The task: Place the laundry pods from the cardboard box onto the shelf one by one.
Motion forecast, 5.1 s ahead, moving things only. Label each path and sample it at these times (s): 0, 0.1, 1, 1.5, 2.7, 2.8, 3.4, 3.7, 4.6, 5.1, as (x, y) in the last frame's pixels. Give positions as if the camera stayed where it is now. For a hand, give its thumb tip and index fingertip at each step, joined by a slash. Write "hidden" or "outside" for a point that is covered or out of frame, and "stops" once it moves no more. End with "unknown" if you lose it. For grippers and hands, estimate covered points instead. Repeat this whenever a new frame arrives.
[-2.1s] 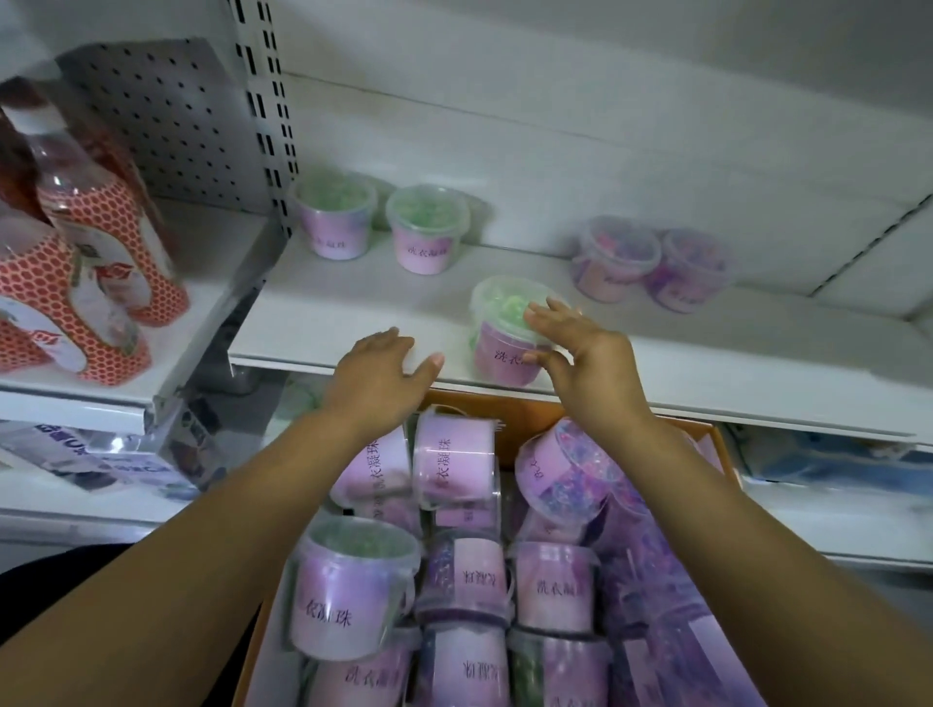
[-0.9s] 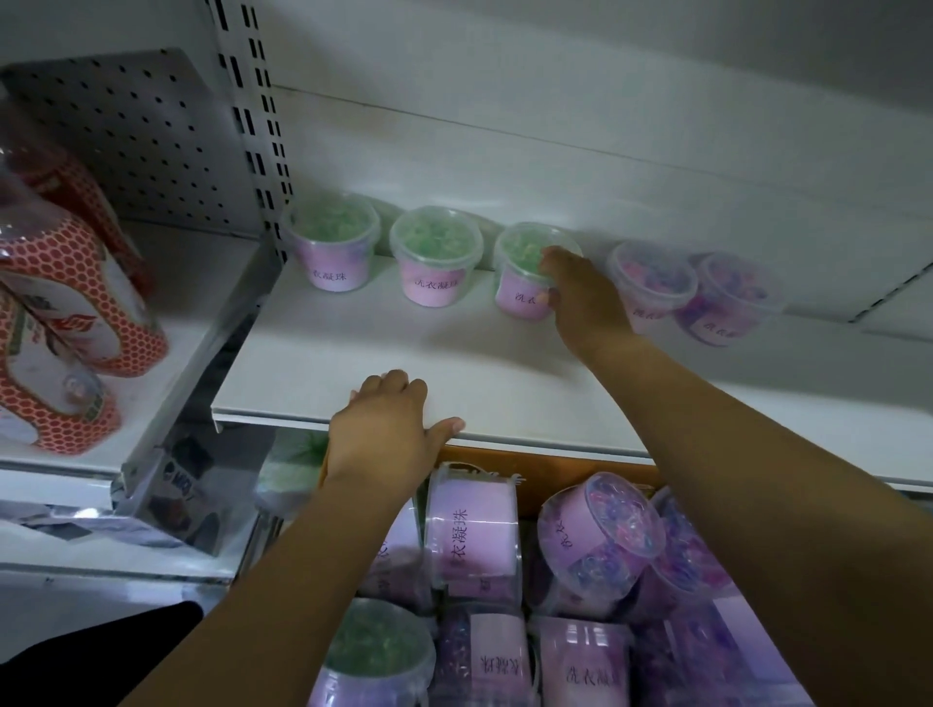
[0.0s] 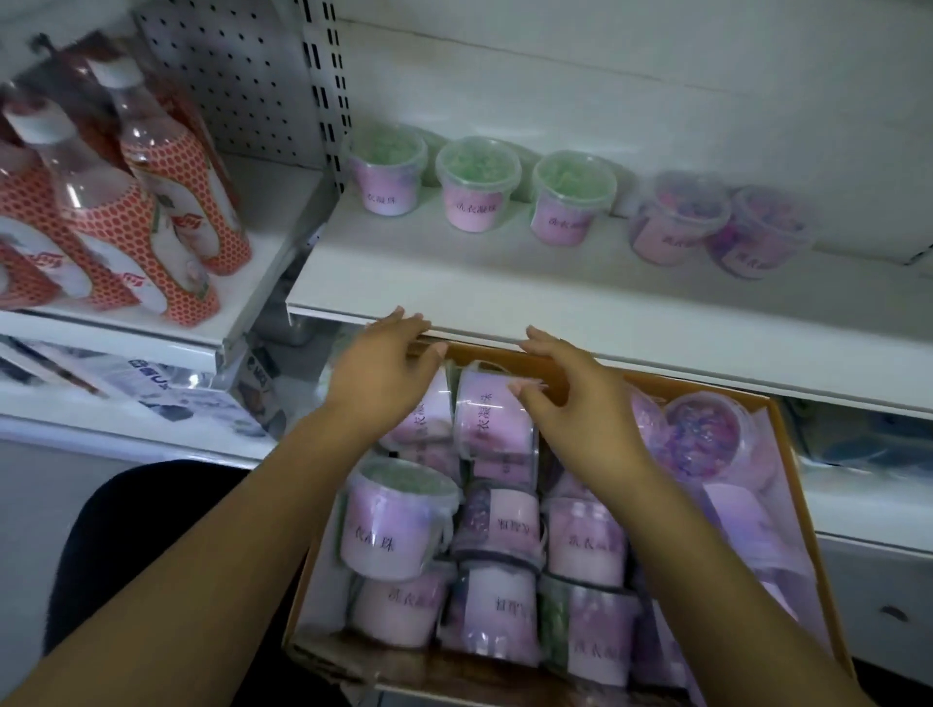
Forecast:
tub of green laundry pods: (397, 518) (397, 518) (406, 512) (452, 532) (380, 236) (383, 223) (369, 237) (351, 228) stops
left hand: (441, 343)/(426, 322) (409, 374)/(398, 351) (322, 508)/(308, 565) (404, 570)/(384, 508) (296, 233)/(310, 266) (286, 262)/(293, 290) (303, 291)/(300, 312) (304, 290)/(285, 314) (369, 370)/(352, 368) (399, 447)/(376, 373)
right hand: (517, 384)/(521, 345) (509, 425)/(510, 393) (397, 537)/(422, 509) (482, 564)/(481, 547) (401, 224)/(394, 209) (395, 221)/(389, 201) (381, 268)/(381, 231) (353, 258)/(357, 230) (462, 368)/(479, 328) (485, 460)/(516, 373)

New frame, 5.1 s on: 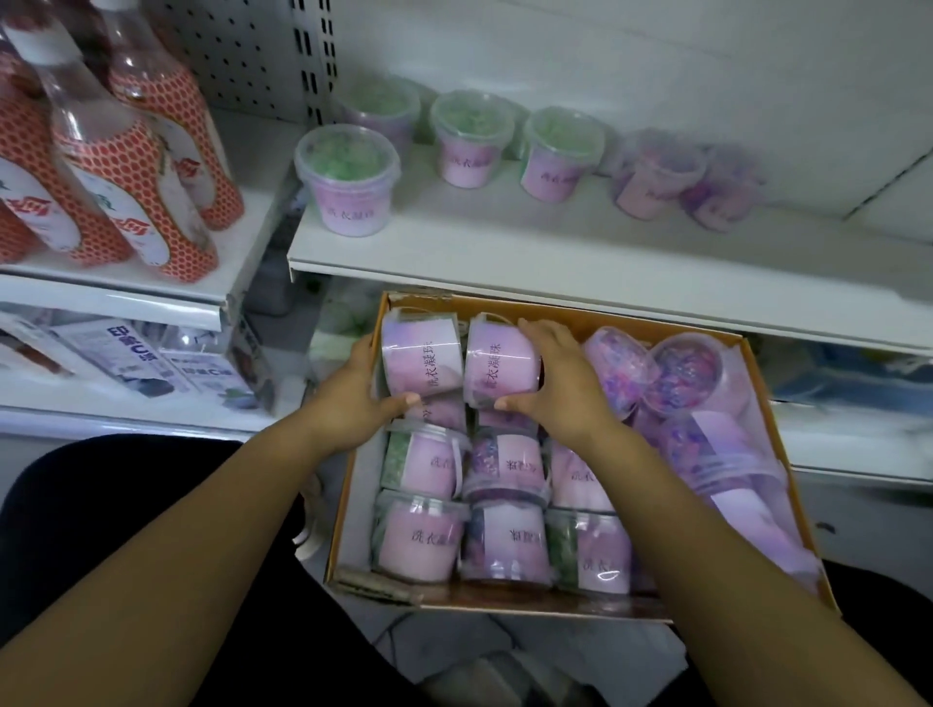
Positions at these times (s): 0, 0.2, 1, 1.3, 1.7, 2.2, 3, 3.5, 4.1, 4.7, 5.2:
tub of green laundry pods: (500, 360) (517, 378) (600, 470) (557, 501) (516, 468) (500, 268) (457, 209) (451, 194) stops
tub of green laundry pods: (421, 351) (421, 351) (421, 351) (421, 351) (421, 351) (421, 351) (421, 351) (421, 351) (430, 354) (454, 365) (514, 434)
left hand: (416, 397)/(385, 329) (425, 389)/(377, 345) (609, 469)/(528, 412) (589, 501)/(491, 390) (544, 469)/(475, 363) (394, 295)/(355, 266) (386, 284)/(359, 261) (387, 292)/(362, 264) (387, 322)/(376, 321) (419, 330)/(418, 317) (504, 418)/(490, 376)
right hand: (497, 405)/(520, 323) (508, 424)/(535, 346) (580, 540)/(638, 446) (616, 529)/(641, 410) (557, 483)/(539, 426) (531, 288)/(537, 241) (456, 265)/(455, 214) (463, 260)/(457, 192) (429, 402)/(443, 310) (444, 406)/(488, 338) (537, 456)/(556, 415)

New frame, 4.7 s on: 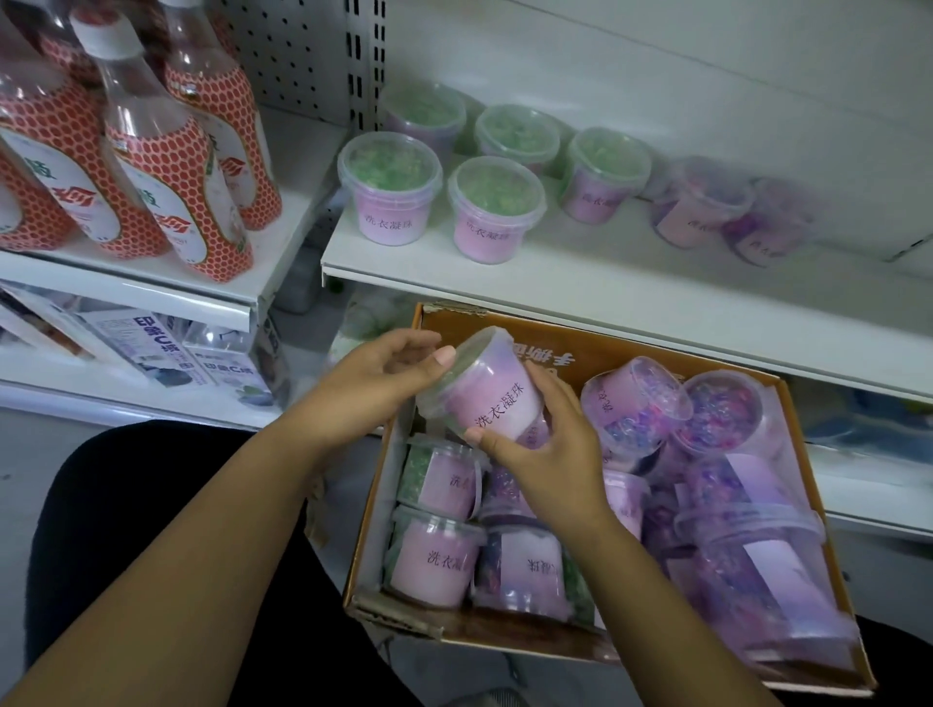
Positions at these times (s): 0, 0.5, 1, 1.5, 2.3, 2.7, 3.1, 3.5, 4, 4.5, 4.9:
tub of green laundry pods: (484, 388) (544, 466) (600, 536) (680, 420) (631, 269) (600, 249) (595, 232) stops
tub of pink and blue laundry pods: (634, 408) (634, 408) (634, 408) (634, 408) (634, 408) (634, 408) (634, 408) (634, 408) (628, 400) (588, 450) (587, 528)
left hand: (454, 351)/(450, 334) (544, 457)/(522, 403) (617, 484)/(584, 453) (648, 325)/(610, 345) (529, 305)/(501, 293) (522, 306)/(503, 295) (517, 310)/(503, 296) (529, 332)/(509, 297) (444, 446)/(388, 391) (560, 461)/(503, 421) (595, 508)/(574, 484)
right hand: (471, 429)/(520, 361) (569, 494)/(591, 451) (673, 557)/(660, 487) (731, 443)/(733, 407) (651, 300)/(663, 262) (627, 286)/(626, 247) (620, 271)/(622, 228) (616, 360)/(635, 307) (633, 423)/(651, 393) (621, 478)/(632, 453) (676, 573)/(661, 511)

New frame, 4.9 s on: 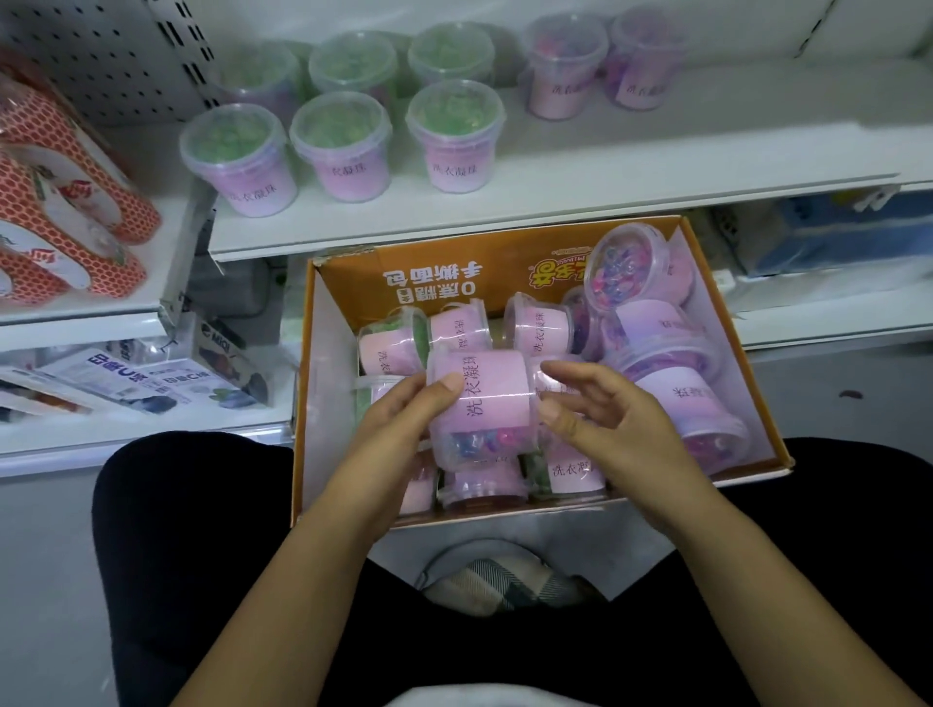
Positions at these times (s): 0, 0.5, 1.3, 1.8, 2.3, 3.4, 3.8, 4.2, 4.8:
tub of pink and blue laundry pods: (483, 404) (528, 349) (626, 178) (617, 139) (596, 122) (583, 132) stops
tub of pink and blue laundry pods: (636, 268) (636, 268) (636, 268) (636, 268) (636, 268) (635, 269) (619, 273) (658, 229) (621, 254)
left hand: (460, 380)/(462, 370) (511, 324)/(505, 316) (681, 135)/(597, 140) (646, 135)/(615, 84) (620, 139)/(605, 75) (603, 203)/(582, 192) (580, 289)/(575, 292) (634, 271)/(584, 235) (608, 223)/(616, 261)
right hand: (542, 411)/(543, 369) (547, 391)/(553, 312) (708, 201)/(699, 199) (671, 207)/(653, 197) (679, 205)/(655, 195) (660, 226)/(667, 221) (633, 274)/(639, 248) (687, 226)/(710, 206) (683, 257)/(661, 227)

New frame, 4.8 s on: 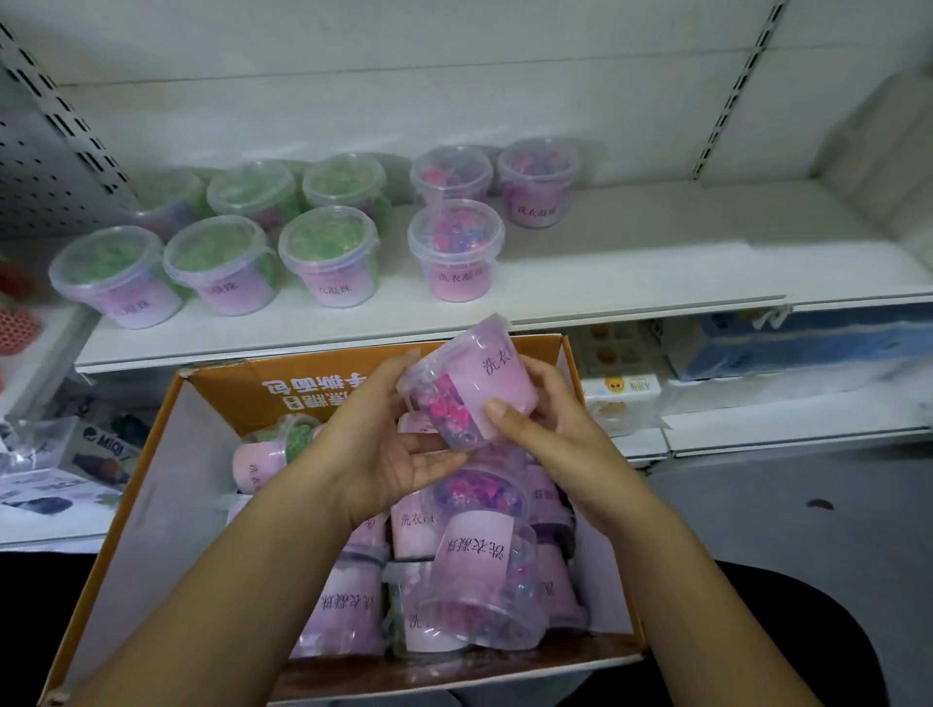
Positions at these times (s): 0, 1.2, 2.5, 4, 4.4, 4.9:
tub of pink and blue laundry pods: (468, 383) (621, 254) (629, 182) (620, 176) stops
tub of pink and blue laundry pods: (483, 483) (483, 483) (483, 483) (482, 463) (461, 409) (450, 427)
left hand: (433, 358)/(460, 391) (679, 222)/(617, 238) (660, 186)/(627, 164) (419, 446)/(414, 460) (413, 438)/(421, 439) (402, 406)/(417, 411)
right hand: (487, 406)/(500, 360) (648, 288)/(686, 241) (636, 298)/(644, 287) (471, 474)/(500, 402) (484, 406)/(504, 401) (504, 389)/(480, 393)

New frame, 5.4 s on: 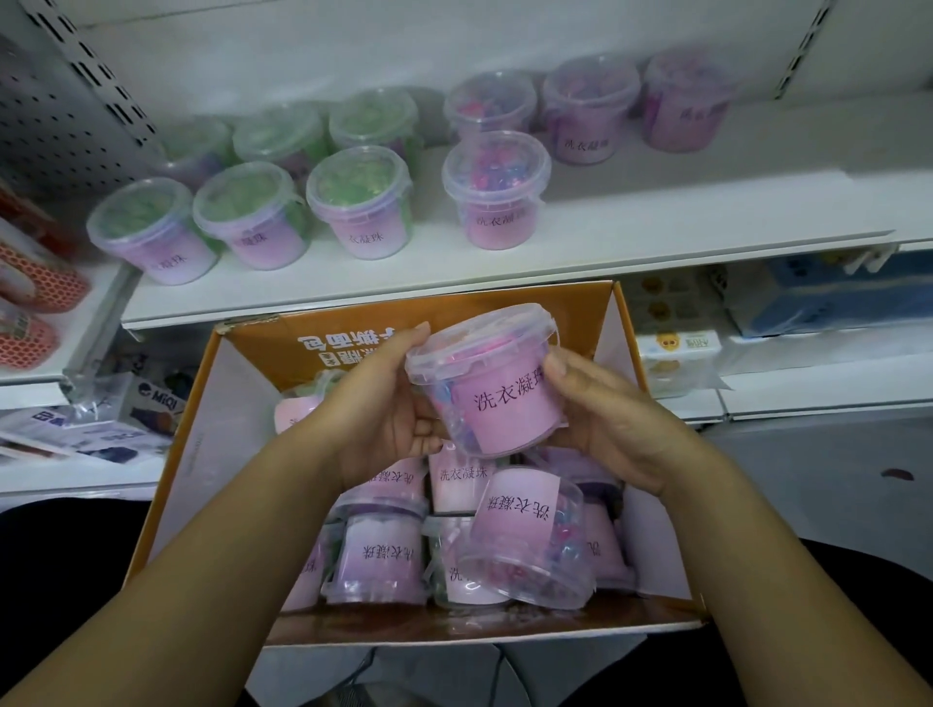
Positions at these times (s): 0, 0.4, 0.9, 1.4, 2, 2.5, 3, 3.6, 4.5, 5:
tub of pink and blue laundry pods: (488, 379) (515, 357) (568, 288) (652, 161) (617, 171) (613, 171) (615, 167) (595, 173) stops
tub of pink and blue laundry pods: (528, 535) (528, 535) (528, 535) (528, 535) (528, 535) (528, 535) (528, 535) (528, 534) (455, 509) (435, 512)
left hand: (431, 330)/(471, 369) (496, 309)/(481, 318) (620, 259)/(592, 206) (691, 162)/(674, 57) (649, 191)/(623, 79) (651, 192)/(601, 133) (634, 179)/(596, 141) (410, 466)/(409, 458) (321, 499)/(355, 511) (285, 489)/(358, 528)
right hand: (543, 362)/(508, 355) (532, 366)/(543, 326) (602, 289)/(611, 252) (685, 235)/(679, 265) (614, 291)/(621, 300) (620, 285)/(623, 295) (617, 292)/(629, 290) (477, 498)/(498, 432) (448, 530)/(449, 517) (316, 640)/(422, 476)

